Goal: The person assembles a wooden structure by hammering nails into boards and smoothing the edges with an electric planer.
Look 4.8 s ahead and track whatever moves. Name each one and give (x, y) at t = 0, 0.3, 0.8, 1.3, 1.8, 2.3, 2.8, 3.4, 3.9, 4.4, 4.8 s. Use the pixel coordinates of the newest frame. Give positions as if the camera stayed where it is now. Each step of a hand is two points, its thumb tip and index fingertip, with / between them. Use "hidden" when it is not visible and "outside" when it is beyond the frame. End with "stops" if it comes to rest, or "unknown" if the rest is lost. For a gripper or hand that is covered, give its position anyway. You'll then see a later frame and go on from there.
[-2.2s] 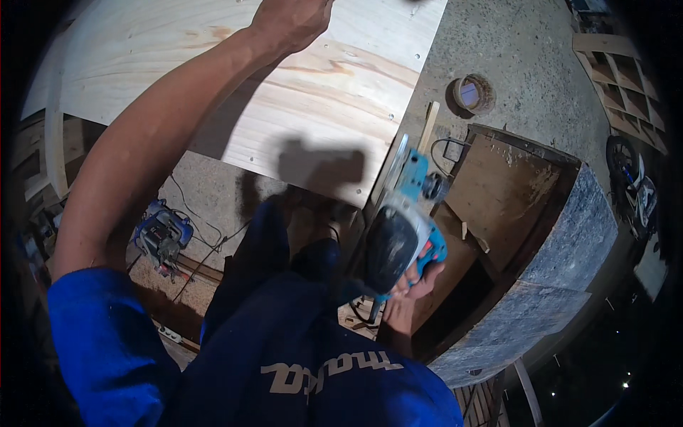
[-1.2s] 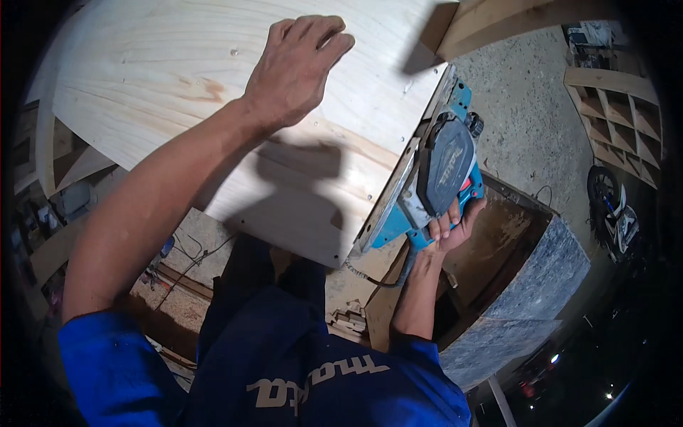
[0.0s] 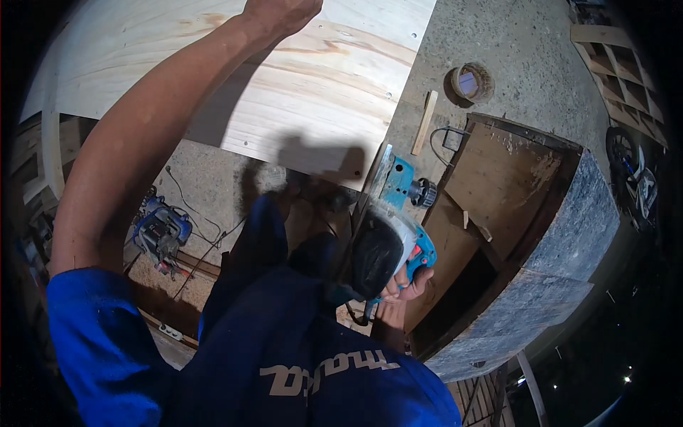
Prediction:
teal Makita electric planer: (388, 240) (411, 207) (449, 112) (475, 26) (460, 153) (428, 232) (380, 250) (419, 198) (466, 78) (445, 195) (416, 279)
left hand: outside outside outside outside outside outside outside outside outside outside (435, 266)/(448, 255)
right hand: (434, 270)/(410, 256) (458, 235)/(430, 210) (508, 145)/(480, 125) (529, 51)/(510, 54) (476, 161)/(472, 149) (421, 251)/(432, 247) (428, 274)/(399, 261) (470, 224)/(442, 204) (524, 111)/(497, 109) (446, 201)/(450, 195) (407, 285)/(418, 282)

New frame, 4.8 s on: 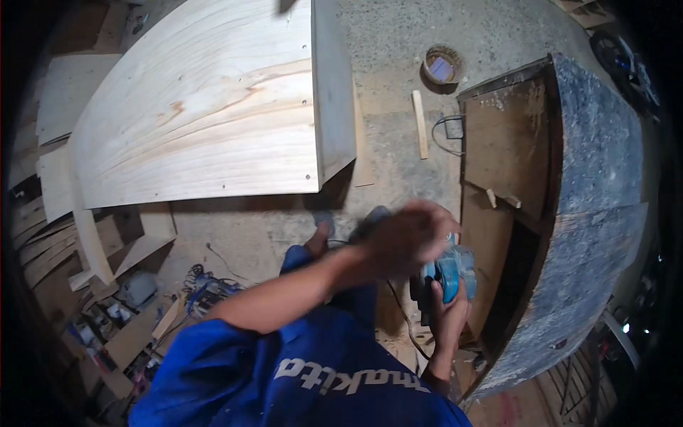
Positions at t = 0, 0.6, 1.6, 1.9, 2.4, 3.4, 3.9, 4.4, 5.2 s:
teal Makita electric planer: (444, 273) (401, 300) (391, 210) (393, 191) (392, 129) (373, 14) (384, 134) (389, 216) (385, 72)
left hand: (444, 247)/(452, 230) (424, 275)/(424, 268) (236, 42)/(238, 31) (236, 45)/(239, 30) (234, 49)/(238, 30) (235, 55)/(243, 26) (232, 48)/(238, 32) (232, 47)/(239, 31) (234, 53)/(243, 29)
right hand: (436, 282)/(449, 277) (407, 319)/(417, 303) (451, 219)/(418, 214) (455, 195)/(420, 192) (455, 125)/(421, 129) (429, 1)/(393, 2) (454, 130)/(419, 135) (452, 228)/(418, 225) (450, 63)/(417, 68)

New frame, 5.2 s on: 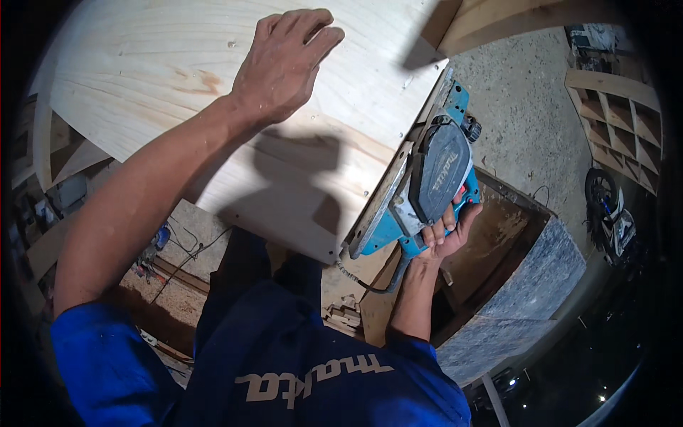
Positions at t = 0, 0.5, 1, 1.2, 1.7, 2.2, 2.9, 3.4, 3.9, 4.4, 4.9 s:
teal Makita electric planer: (432, 174) (466, 117) (458, 119) (435, 171) (358, 286) (387, 249) (453, 134) (459, 109) (386, 276) (366, 307) (351, 305)
left hand: (309, 55)/(340, 33) (308, 57)/(336, 36) (305, 55)/(336, 33) (316, 52)/(339, 34) (316, 50)/(334, 35) (318, 51)/(336, 36) (304, 58)/(334, 35) (297, 50)/(332, 31) (287, 38)/(325, 22) (300, 25)/(335, 16) (308, 38)/(331, 28)
right hand: (484, 207)/(460, 198) (514, 146)/(494, 135) (511, 152)/(489, 140) (486, 204)/(463, 199) (401, 316)/(379, 304) (433, 279)/(409, 273) (501, 166)/(480, 155) (509, 144)/(489, 118) (386, 277)/(389, 270) (362, 315)/(375, 314) (392, 333)/(367, 318)

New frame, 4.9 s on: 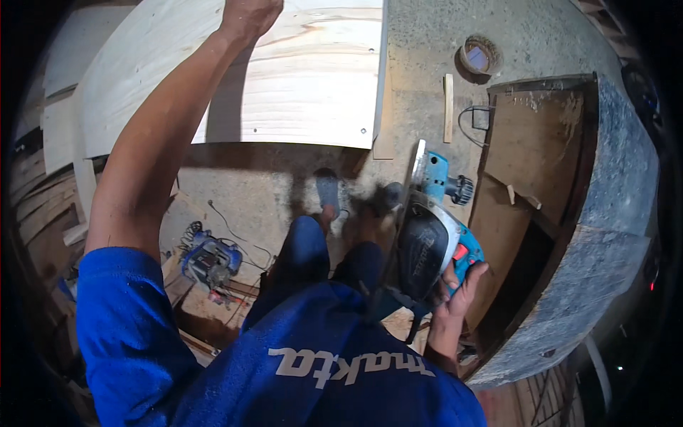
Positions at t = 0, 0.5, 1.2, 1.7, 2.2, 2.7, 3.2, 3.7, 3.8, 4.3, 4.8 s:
teal Makita electric planer: (429, 240) (422, 225) (441, 152) (450, 82) (444, 12) outside (464, 158) (454, 269) (451, 271) (409, 247) (417, 219)
right hand: (489, 265)/(453, 253) (485, 243)/(447, 240) (511, 161)/(472, 156) (520, 85)/(483, 84) (509, 15)/(475, 6) outside (496, 171)/(485, 161) (455, 275)/(460, 274) (450, 280)/(455, 280) (462, 285)/(437, 267) (483, 242)/(444, 232)

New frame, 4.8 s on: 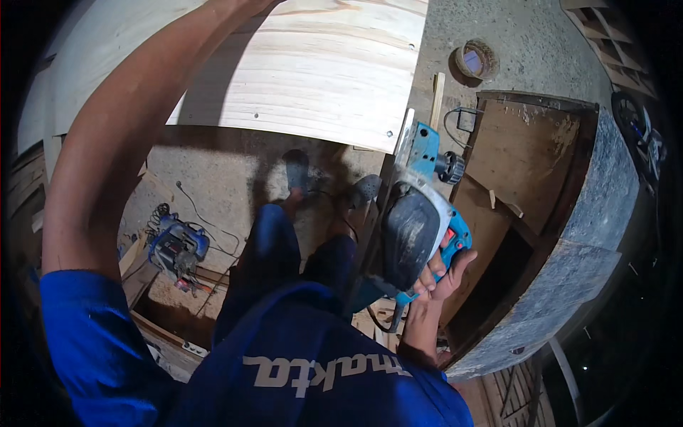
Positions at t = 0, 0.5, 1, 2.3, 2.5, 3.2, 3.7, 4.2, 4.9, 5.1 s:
teal Makita electric planer: (416, 224) (439, 174) (450, 141) (441, 145) (446, 89) (419, 231) (389, 240) (417, 185) (451, 54) (457, 44)
right hand: (479, 251)/(443, 240) (511, 196)/(474, 181) (521, 171)/(482, 140) (514, 168)/(480, 153) (523, 117)/(494, 103) (469, 257)/(446, 241) (463, 272)/(429, 257) (496, 217)/(461, 205) (523, 80)/(493, 54) (526, 73)/(499, 47)

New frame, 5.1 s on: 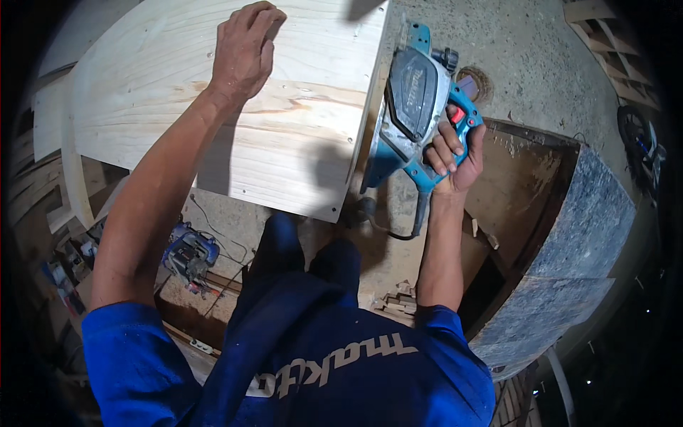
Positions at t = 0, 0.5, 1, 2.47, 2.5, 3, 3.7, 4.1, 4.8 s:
teal Makita electric planer: (413, 110) (425, 280) (415, 324) (242, 287) (231, 280) (110, 252) (66, 223) (73, 209) (75, 251)
left hand: (263, 39)/(285, 14) (257, 25)/(275, 7) (340, 167)/(311, 121) (266, 297)/(269, 294) (258, 294)/(262, 291) (236, 287)/(238, 288) (157, 269)/(160, 267) (122, 252)/(126, 250) (56, 232)/(49, 228)
right hand: (484, 130)/(454, 110) (438, 281)/(439, 270) (413, 324)/(417, 317) (224, 294)/(239, 270) (212, 285)/(226, 262) (98, 253)/(102, 242) (60, 227)/(60, 213) (68, 212)/(68, 198) (72, 252)/(75, 254)

